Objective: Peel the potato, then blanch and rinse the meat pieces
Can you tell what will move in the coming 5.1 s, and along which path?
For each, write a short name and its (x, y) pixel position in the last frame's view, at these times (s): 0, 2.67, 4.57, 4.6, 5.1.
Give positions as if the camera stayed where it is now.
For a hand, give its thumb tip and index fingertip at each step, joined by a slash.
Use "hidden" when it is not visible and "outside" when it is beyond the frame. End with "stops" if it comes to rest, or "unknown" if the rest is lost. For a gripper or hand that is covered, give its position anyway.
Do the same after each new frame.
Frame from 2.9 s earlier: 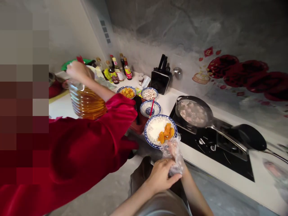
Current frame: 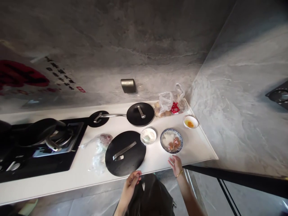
left hand: (138, 174)/(141, 173) (168, 109)/(165, 106) (177, 101)/(178, 102) (177, 101)/(178, 102) (179, 109)/(177, 110)
right hand: (172, 155)/(173, 156) (180, 103)/(180, 104) (184, 108)/(184, 108) (183, 108)/(183, 106) (181, 111)/(181, 112)

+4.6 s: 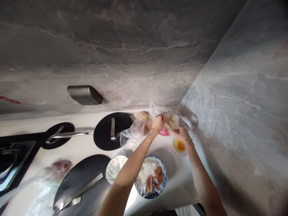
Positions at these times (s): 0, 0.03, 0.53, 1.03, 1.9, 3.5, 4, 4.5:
clear plastic bag of potatoes: (136, 130) (136, 130) (136, 130) (136, 130) (136, 130) (141, 125) (135, 128) (135, 135)
clear plastic bag of beige food: (171, 121) (171, 119) (169, 123) (174, 120) (170, 114) stops
large yellow potato: hidden hidden hidden hidden (149, 127) hidden hidden (142, 130)
left hand: (165, 118)/(166, 119) (165, 118)/(166, 119) (166, 129)/(165, 128) (168, 121)/(169, 127) (127, 139)/(122, 130) (127, 123)/(130, 121) (130, 130)/(133, 129) (124, 127)/(127, 125)
right hand: (174, 128)/(174, 127) (172, 128)/(174, 125) (169, 131)/(170, 133) (174, 117)/(171, 121) (168, 122)/(169, 118) (136, 126)/(138, 121) unknown

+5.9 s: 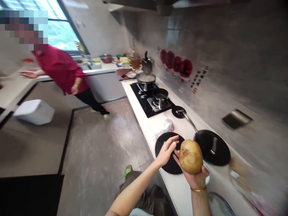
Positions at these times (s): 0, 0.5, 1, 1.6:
large yellow potato: (191, 157) (109, 107) (113, 67) (88, 56)
left hand: (176, 142)/(179, 137) (97, 104)/(106, 103) (100, 61)/(111, 64) (84, 53)/(89, 56)
right hand: (204, 164)/(189, 146) (115, 106)/(110, 106) (118, 71)/(120, 72) (88, 57)/(91, 59)

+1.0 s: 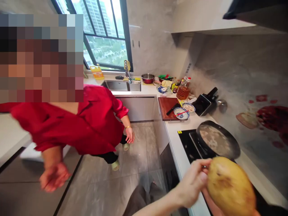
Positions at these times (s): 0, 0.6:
large yellow potato: (230, 187) (138, 87)
left hand: (208, 178)/(214, 165) (134, 84)/(138, 86)
right hand: (248, 211)/(219, 172) (138, 88)/(139, 89)

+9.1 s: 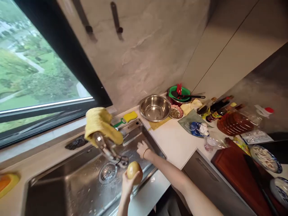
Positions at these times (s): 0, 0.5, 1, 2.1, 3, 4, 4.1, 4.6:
large yellow potato: (134, 172) (168, 135) (176, 129) (150, 183) (129, 178) outside outside outside
green vegetable peeler: (118, 124) (118, 124) (118, 124) hidden hidden (101, 209) (99, 210) (120, 165)
left hand: (137, 170)/(132, 168) (170, 133)/(162, 135) (179, 126)/(170, 128) (152, 185)/(142, 177) (127, 181)/(124, 175) outside outside/(80, 215) outside/(80, 214)
right hand: (138, 157)/(137, 153) (180, 110)/(177, 109) (181, 128)/(179, 124) (158, 170)/(156, 167) (128, 126)/(132, 125) outside outside (100, 177)/(108, 175)

